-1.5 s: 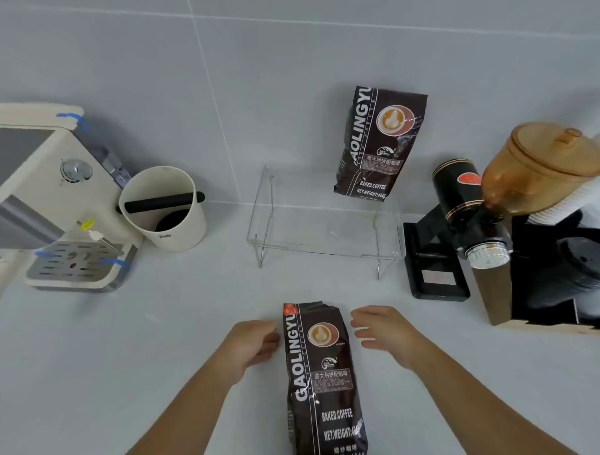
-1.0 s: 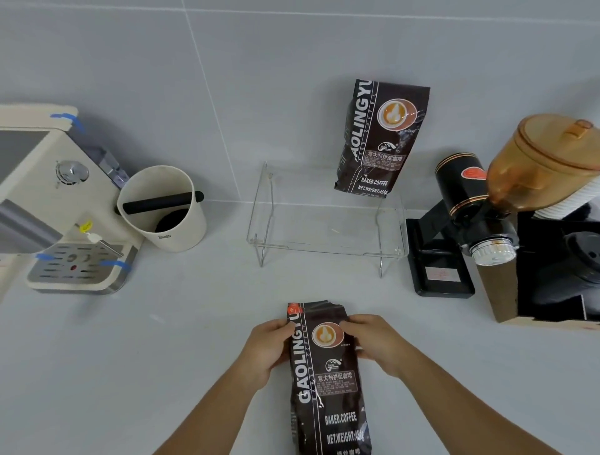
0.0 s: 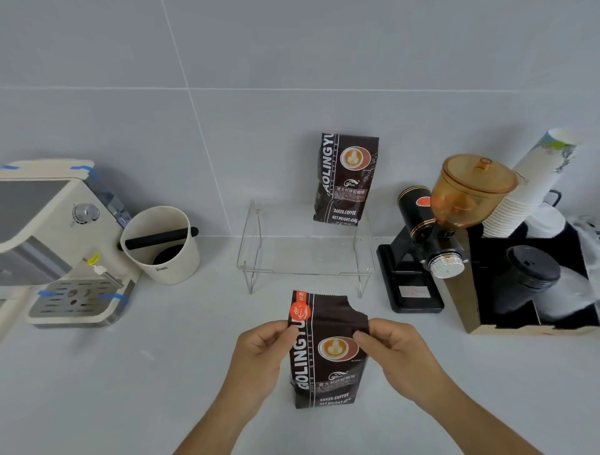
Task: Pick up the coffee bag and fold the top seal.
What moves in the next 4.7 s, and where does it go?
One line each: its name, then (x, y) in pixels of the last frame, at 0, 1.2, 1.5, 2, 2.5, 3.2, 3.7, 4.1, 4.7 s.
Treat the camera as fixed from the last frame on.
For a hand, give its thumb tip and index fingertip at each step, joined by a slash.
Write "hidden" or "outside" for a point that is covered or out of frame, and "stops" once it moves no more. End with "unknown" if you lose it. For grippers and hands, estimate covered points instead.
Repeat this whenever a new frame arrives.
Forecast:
dark brown coffee bag: (327, 361) (330, 365) (331, 368) (328, 371) (329, 372) (333, 371) (332, 371) (331, 376) (341, 377)
left hand: (294, 330)/(305, 331) (297, 302)/(307, 318) (300, 308)/(305, 305) (311, 329)/(312, 302) (306, 329)/(314, 324) (307, 315)/(323, 313) (319, 341)/(321, 326) (312, 342)/(317, 340) (317, 345)/(321, 347)
right hand: (356, 334)/(347, 338) (347, 307)/(346, 291) (351, 313)/(347, 290) (337, 330)/(330, 311) (340, 331)/(334, 332) (349, 321)/(344, 319) (344, 345)/(336, 331) (348, 341)/(338, 340) (373, 343)/(363, 332)

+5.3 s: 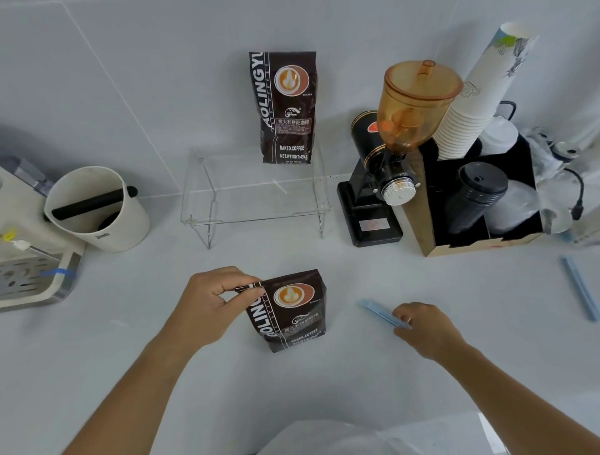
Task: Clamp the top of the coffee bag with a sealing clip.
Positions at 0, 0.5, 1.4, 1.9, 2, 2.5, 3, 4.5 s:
light blue sealing clip: (397, 322) (391, 314) (362, 276) (310, 266) (309, 263) (293, 269) (283, 274) (267, 276)
left hand: (259, 289)/(261, 290) (257, 289)/(264, 285) (257, 286)/(262, 279) (244, 286)/(250, 255) (244, 284)/(247, 248) (241, 281)/(250, 246) (243, 279)/(253, 269) (238, 296)/(244, 280)
right hand: (397, 329)/(395, 322) (397, 313)/(397, 316) (370, 240)/(356, 238) (311, 255)/(305, 274) (314, 259)/(315, 278) (318, 250)/(298, 266) (306, 243)/(288, 258) (307, 268)/(303, 257)

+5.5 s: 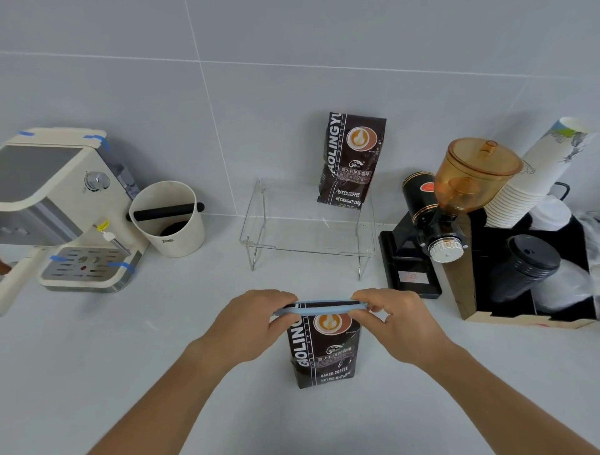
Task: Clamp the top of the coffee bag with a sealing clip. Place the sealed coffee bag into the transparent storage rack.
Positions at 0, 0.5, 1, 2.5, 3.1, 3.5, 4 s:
dark brown coffee bag: (322, 344) (325, 340) (322, 334) (287, 203) (279, 151) (283, 152) (284, 156)
light blue sealing clip: (319, 309) (318, 301) (315, 287) (284, 140) (276, 97) (279, 108) (281, 114)
left hand: (298, 311)/(299, 306) (295, 328)/(299, 307) (303, 341)/(297, 304) (262, 216)/(269, 197) (261, 152)/(266, 139) (268, 155)/(270, 139) (272, 163)/(269, 142)
right hand: (351, 313)/(350, 302) (352, 316)/(346, 299) (335, 342)/(337, 310) (312, 209)/(309, 193) (302, 161)/(294, 146) (301, 159)/(293, 146) (301, 163)/(294, 152)

